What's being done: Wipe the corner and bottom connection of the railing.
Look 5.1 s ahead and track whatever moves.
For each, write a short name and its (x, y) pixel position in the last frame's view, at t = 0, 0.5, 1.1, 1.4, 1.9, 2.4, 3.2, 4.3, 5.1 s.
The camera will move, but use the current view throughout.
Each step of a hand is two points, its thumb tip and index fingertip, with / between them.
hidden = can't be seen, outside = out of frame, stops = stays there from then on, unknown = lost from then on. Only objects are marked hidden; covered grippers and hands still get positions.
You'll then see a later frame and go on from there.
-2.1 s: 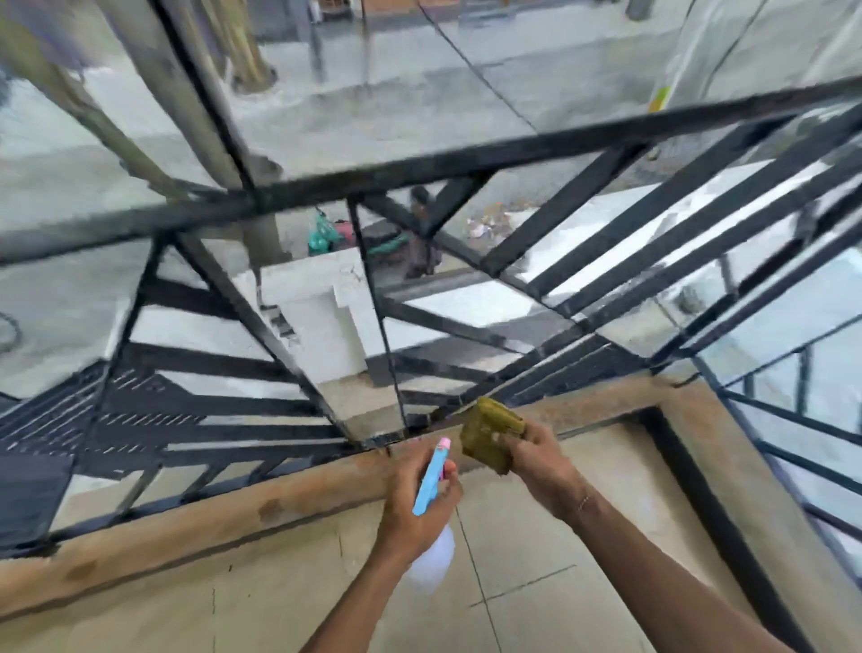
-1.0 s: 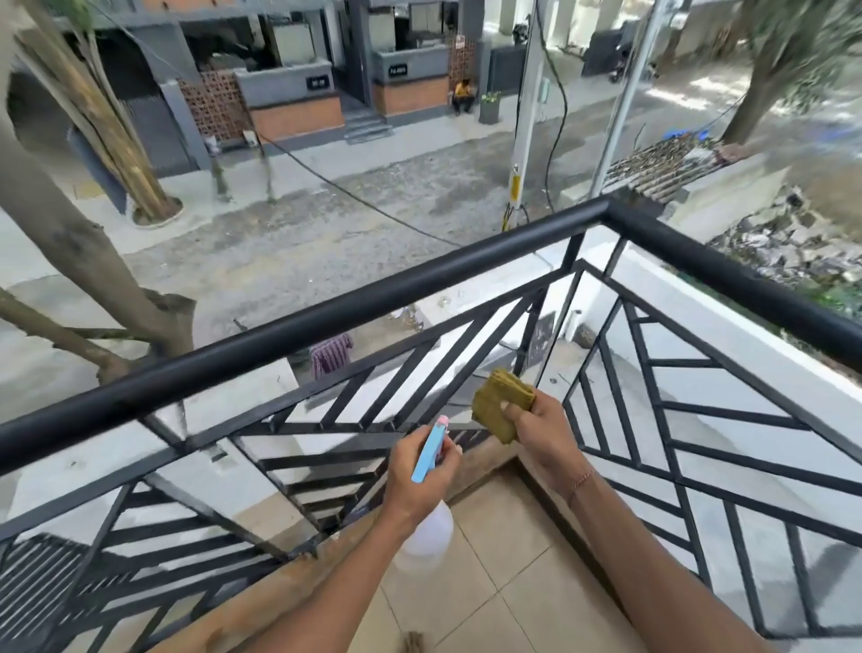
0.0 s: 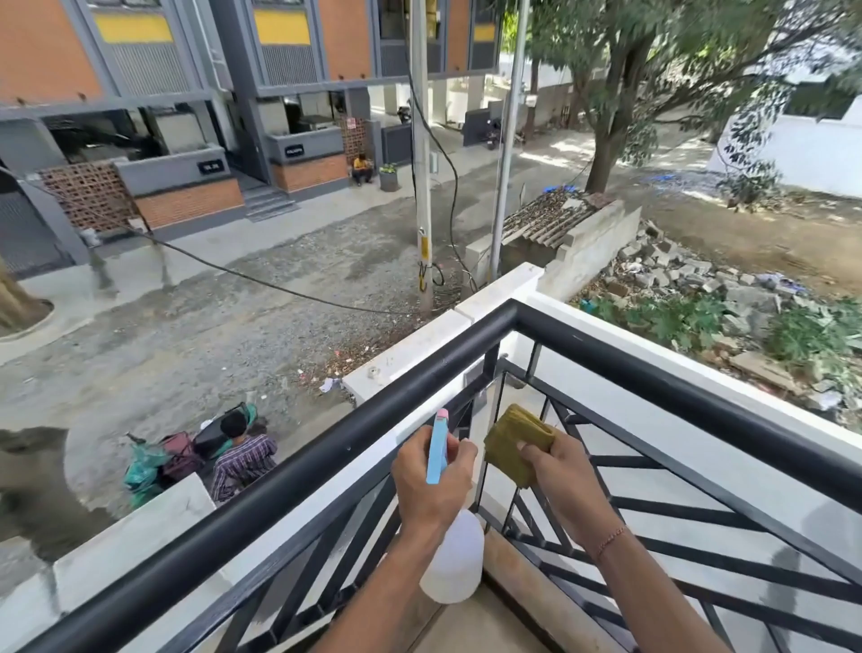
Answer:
white spray bottle with blue trigger head: (454, 549) (509, 491) (531, 474) (532, 471) (547, 483) (581, 509) (624, 545) outside outside
folded olive-yellow cloth: (516, 442) (548, 409) (591, 408) (599, 424) (620, 446) (671, 489) (723, 545) outside outside
left hand: (468, 442)/(463, 453) (516, 395)/(511, 408) (556, 391)/(550, 401) (569, 396)/(562, 404) (596, 411)/(587, 421) (642, 444)/(633, 450) (708, 484)/(697, 489) outside outside
right hand: (523, 442)/(516, 429) (549, 408)/(541, 398) (596, 409)/(587, 394) (603, 421)/(593, 405) (625, 440)/(620, 424) (679, 491)/(668, 471) (735, 548)/(724, 523) outside outside

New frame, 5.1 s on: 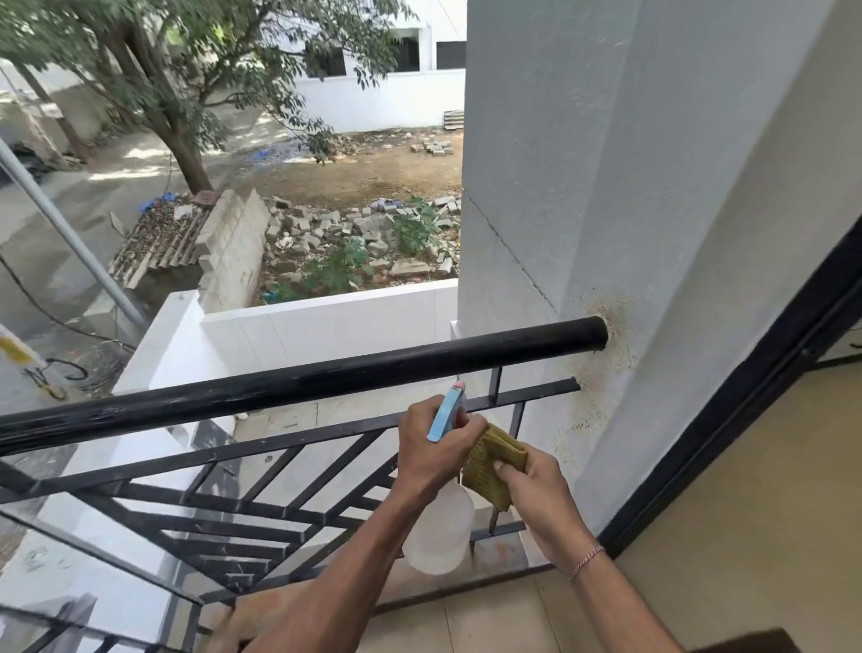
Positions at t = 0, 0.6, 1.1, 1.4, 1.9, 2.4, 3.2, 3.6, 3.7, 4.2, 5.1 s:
white spray bottle with blue trigger head: (440, 518) (501, 501) (515, 486) (498, 478) (478, 475) (425, 469) (352, 496) (245, 515) (243, 514) (142, 558) (9, 602)
folded olive-yellow cloth: (492, 463) (553, 467) (605, 399) (597, 360) (579, 320) (487, 334) (387, 352) (332, 376) (383, 366) (250, 377) (157, 389)
left hand: (479, 415)/(471, 427) (547, 402)/(536, 411) (559, 392)/(551, 402) (545, 384)/(534, 394) (507, 385)/(501, 397) (456, 371)/(457, 380) (366, 402)/(363, 414) (269, 412)/(271, 416) (262, 413)/(261, 420) (173, 449)/(167, 461) (40, 483)/(31, 495)
right hand: (496, 459)/(482, 446) (558, 461)/(546, 447) (612, 379)/(610, 379) (610, 338)/(603, 340) (545, 334)/(555, 316) (453, 365)/(456, 335) (378, 363)/(396, 351) (341, 395)/(339, 353) (394, 382)/(395, 341) (226, 405)/(246, 369) (138, 404)/(169, 388)

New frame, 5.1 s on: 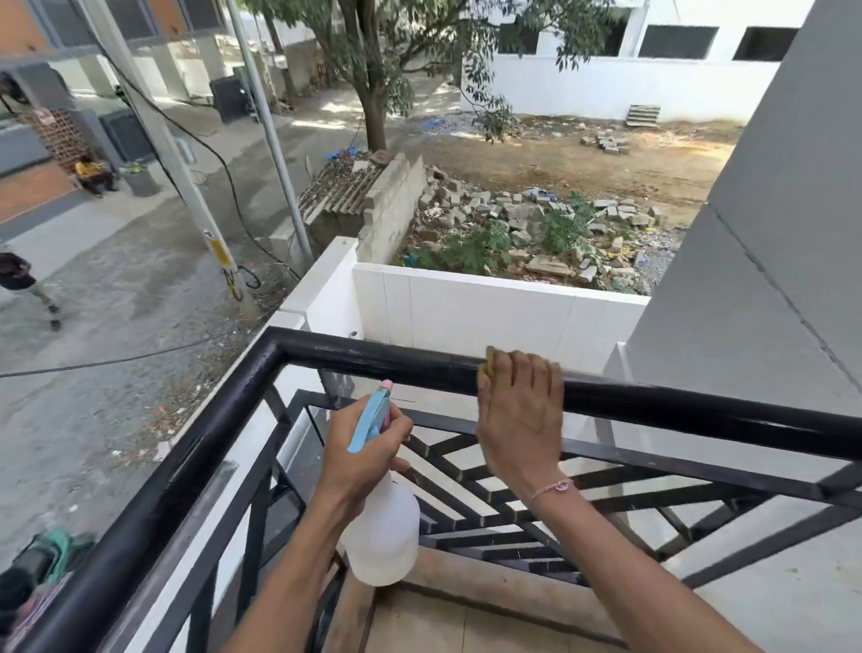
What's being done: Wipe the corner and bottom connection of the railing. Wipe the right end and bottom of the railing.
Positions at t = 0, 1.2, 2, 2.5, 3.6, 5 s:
white spray bottle with blue trigger head: (381, 522) (251, 590) (267, 646) (343, 604) (284, 620) (324, 546)
folded olive-yellow cloth: (496, 361) hidden (273, 343) (409, 470) (292, 381) (334, 409)
left hand: (402, 419)/(400, 429) (260, 470)/(257, 478) (265, 500)/(262, 511) (318, 479)/(314, 501) (288, 499)/(278, 520) (321, 446)/(315, 454)
right hand: (484, 372)/(497, 362) (226, 363)/(232, 363) (288, 355)/(280, 330) (415, 426)/(403, 451) (283, 388)/(267, 383) (322, 408)/(331, 408)

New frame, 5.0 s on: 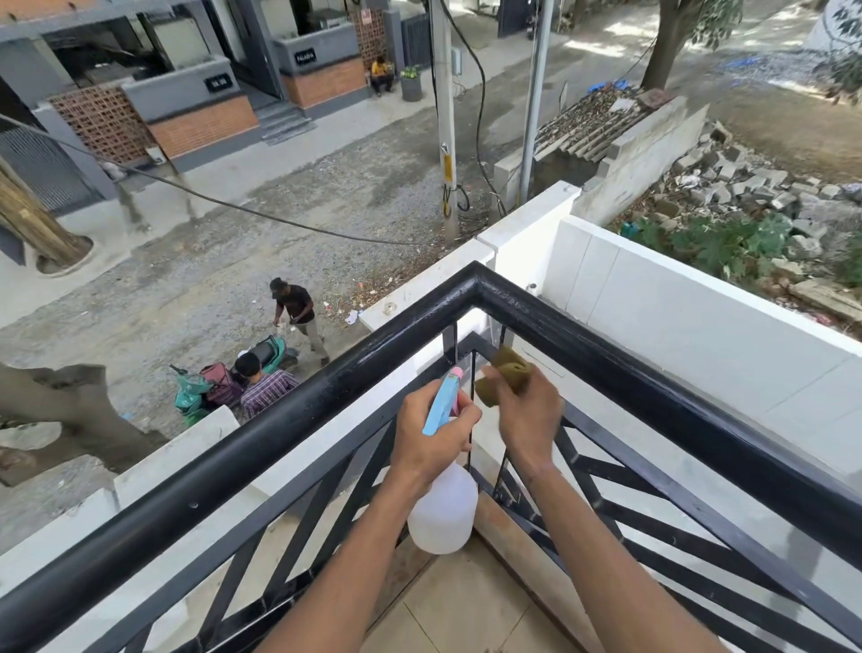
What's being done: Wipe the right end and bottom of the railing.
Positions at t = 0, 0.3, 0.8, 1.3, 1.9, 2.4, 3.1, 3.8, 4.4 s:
white spray bottle with blue trigger head: (443, 502) (456, 498) (460, 484) (446, 482) (426, 475) (414, 477) (410, 491) (407, 495) (434, 498)
folded olive-yellow cloth: (502, 373) (523, 368) (501, 345) (505, 350) (506, 345) (484, 363) (478, 347) (471, 332) (540, 372)
left hand: (477, 406)/(469, 411) (491, 407)/(482, 407) (493, 395)/(489, 396) (479, 397)/(474, 401) (463, 398)/(459, 402) (458, 397)/(452, 399) (453, 410)/(448, 414) (451, 413)/(445, 415) (480, 421)/(477, 418)
right hand: (491, 366)/(500, 370) (508, 357)/(509, 370) (489, 339)/(496, 338) (492, 337)/(500, 351) (497, 335)/(501, 347) (479, 376)/(490, 348) (470, 352)/(478, 322) (464, 359)/(461, 348) (547, 413)/(535, 374)

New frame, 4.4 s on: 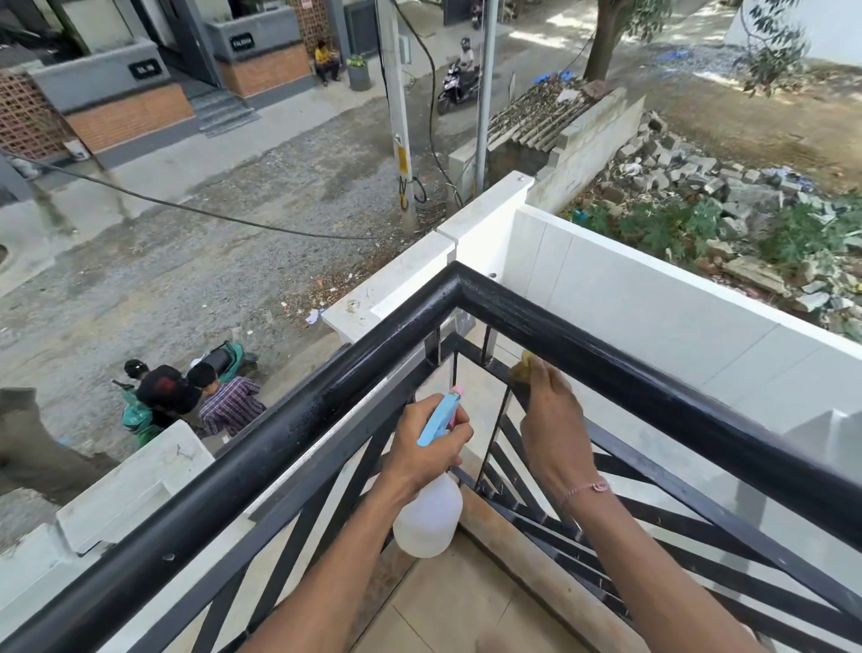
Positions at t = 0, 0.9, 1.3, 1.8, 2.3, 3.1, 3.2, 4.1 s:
white spray bottle with blue trigger head: (428, 509) (437, 530) (452, 555) (512, 602) outside outside outside outside
folded olive-yellow cloth: (525, 369) (638, 460) (589, 431) (747, 534) outside outside outside outside
left hand: (469, 424)/(466, 422) (496, 450)/(493, 454) (518, 471)/(504, 480) (590, 528)/(578, 533) (701, 603)/(687, 604) outside outside outside
right hand: (534, 410)/(520, 371) (615, 485)/(625, 426) (573, 452)/(569, 393) (741, 590)/(742, 508) outside outside outside outside

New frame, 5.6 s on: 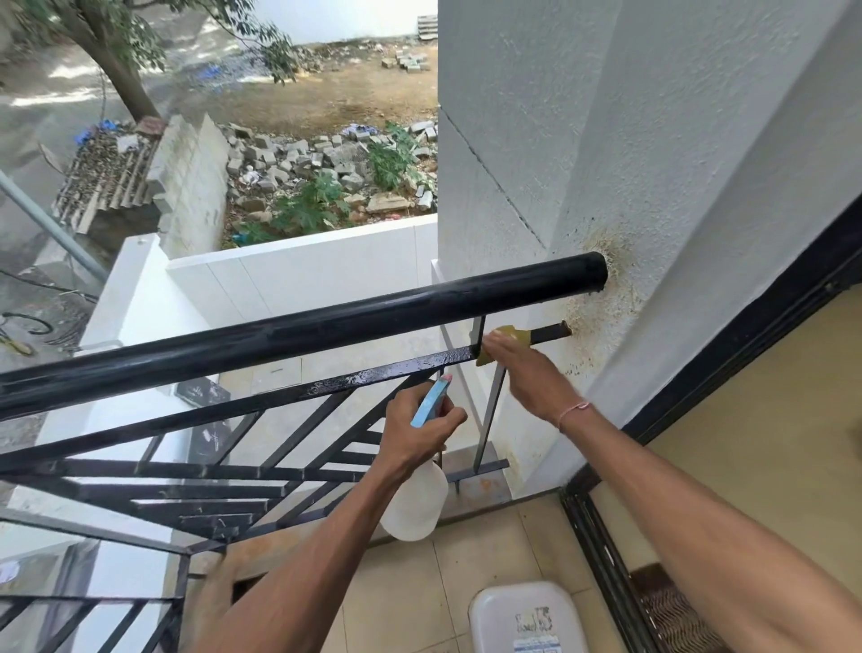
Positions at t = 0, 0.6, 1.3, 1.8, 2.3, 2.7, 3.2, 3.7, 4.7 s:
white spray bottle with blue trigger head: (416, 495) (391, 496) (302, 534) (243, 566) (339, 519) (357, 518) (370, 507) (367, 508) outside
folded olive-yellow cloth: (501, 343) (474, 369) (363, 375) (287, 389) (466, 361) (473, 336) (483, 326) (479, 342) (226, 505)
left hand: (457, 411)/(448, 414) (416, 406)/(414, 410) (320, 430)/(322, 438) (249, 454)/(253, 456) (359, 417)/(359, 427) (384, 416)/(381, 423) (402, 410)/(396, 416) (398, 412)/(393, 416) (125, 548)/(123, 560)
right hand: (522, 367)/(482, 334) (471, 396)/(469, 360) (334, 420)/(329, 365) (321, 423)/(261, 406) (475, 373)/(468, 334) (470, 335)/(483, 316) (466, 321)/(470, 323) (471, 346)/(478, 346) (214, 491)/(220, 486)

